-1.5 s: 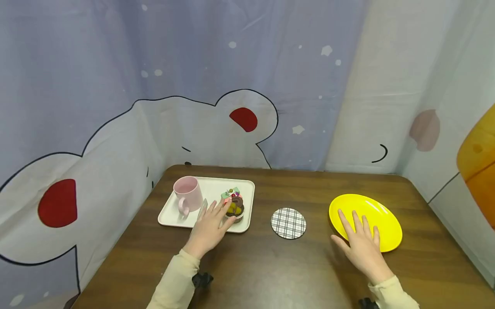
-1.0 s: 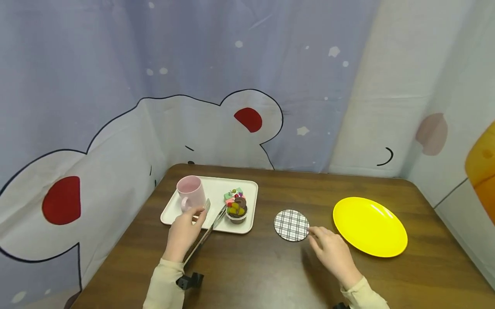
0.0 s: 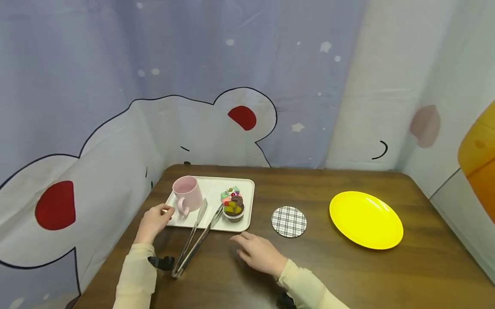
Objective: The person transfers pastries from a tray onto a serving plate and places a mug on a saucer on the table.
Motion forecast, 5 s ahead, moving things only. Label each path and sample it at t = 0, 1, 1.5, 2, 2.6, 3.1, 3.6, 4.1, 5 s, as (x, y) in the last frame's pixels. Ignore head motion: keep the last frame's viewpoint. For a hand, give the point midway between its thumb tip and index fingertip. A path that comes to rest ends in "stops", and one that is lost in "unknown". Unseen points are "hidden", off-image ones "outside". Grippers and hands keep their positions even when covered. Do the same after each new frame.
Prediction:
metal tongs: (194, 238) (194, 238) (201, 241) (210, 240) (212, 235) (218, 230) (240, 216) (254, 225) (252, 228)
left hand: (172, 209) (176, 214) (176, 216) (173, 218) (171, 219) stops
right hand: (232, 243) (195, 249) (200, 249) (212, 250) (218, 239) (222, 232) (243, 224) (258, 227) (252, 230)

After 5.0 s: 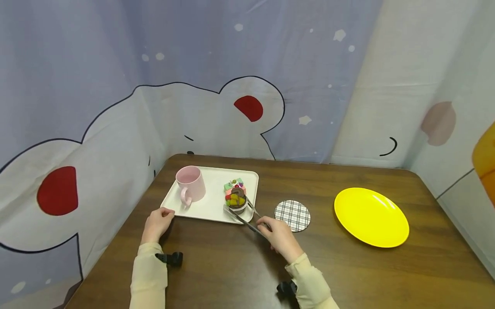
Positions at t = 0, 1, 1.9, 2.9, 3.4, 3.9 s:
metal tongs: (256, 222) (256, 220) (284, 211) (333, 216) (366, 222) (373, 227)
fruit tart in a white cup: (236, 200) (236, 199) (268, 186) (317, 187) (351, 191) (361, 198)
right hand: (255, 224) (257, 220) (284, 212) (334, 216) (363, 223) (367, 233)

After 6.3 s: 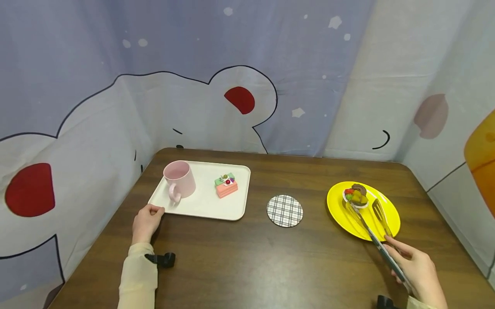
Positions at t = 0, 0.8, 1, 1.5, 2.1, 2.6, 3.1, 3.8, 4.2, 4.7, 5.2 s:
metal tongs: (378, 236) (385, 226) (372, 224) (339, 217) (287, 206) (260, 212) (251, 207) (242, 204) (241, 203) (246, 202) (264, 199)
pink cake slice: (227, 188) (227, 188) (227, 188) (227, 188) (227, 188) (227, 188) (227, 188) (227, 186) (228, 186) (230, 183) (246, 178)
right hand: (378, 238) (381, 230) (370, 227) (339, 221) (288, 211) (262, 215) (251, 209) (242, 206) (246, 207) (251, 207) (269, 205)

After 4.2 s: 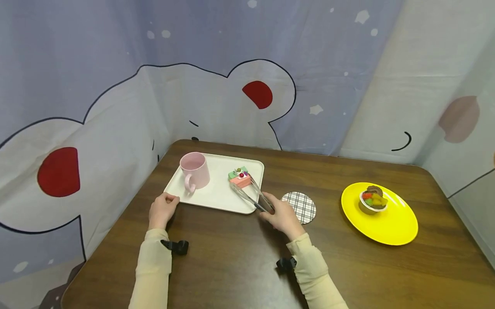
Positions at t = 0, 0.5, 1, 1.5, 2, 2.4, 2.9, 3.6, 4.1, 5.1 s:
metal tongs: (254, 197) (260, 197) (278, 195) (296, 203) (317, 211) (339, 219) (362, 240) (387, 251) (394, 255) (401, 260)
pink cake slice: (241, 180) (244, 178) (260, 173) (280, 176) (302, 182) (322, 186) (348, 203) (375, 216) (378, 219) (378, 224)
right hand: (258, 202) (264, 202) (282, 202) (300, 208) (319, 217) (338, 224) (359, 243) (386, 257) (392, 256) (400, 266)

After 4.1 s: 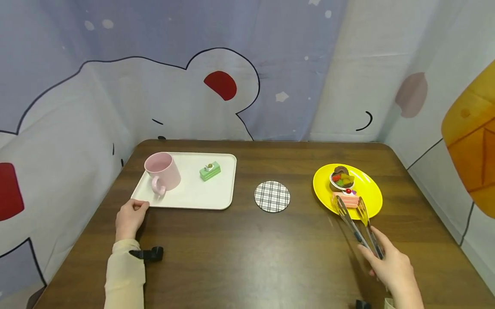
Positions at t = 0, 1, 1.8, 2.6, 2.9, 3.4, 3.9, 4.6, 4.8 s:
metal tongs: (363, 231) (369, 235) (382, 238) (301, 217) (282, 209) (263, 198) (241, 194) (232, 187) (229, 187)
right hand: (361, 232) (368, 240) (380, 241) (302, 221) (284, 213) (263, 200) (241, 196) (230, 188) (228, 188)

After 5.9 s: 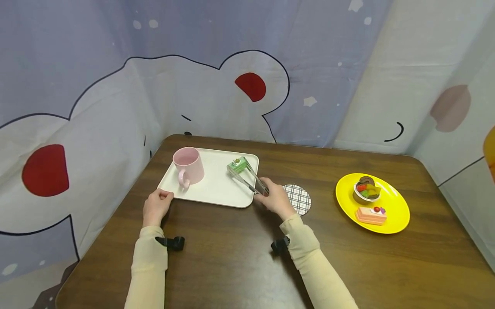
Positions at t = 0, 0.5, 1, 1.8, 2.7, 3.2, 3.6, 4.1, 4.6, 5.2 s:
metal tongs: (252, 181) (260, 181) (271, 181) (302, 188) (346, 198) (383, 213) (405, 226) (415, 234) (410, 232) (409, 236)
green cake slice: (238, 165) (245, 162) (256, 161) (287, 164) (332, 167) (373, 177) (396, 187) (408, 198) (395, 203) (393, 202)
right hand: (254, 186) (263, 188) (275, 188) (304, 195) (344, 203) (379, 217) (398, 228) (412, 236) (408, 238) (408, 237)

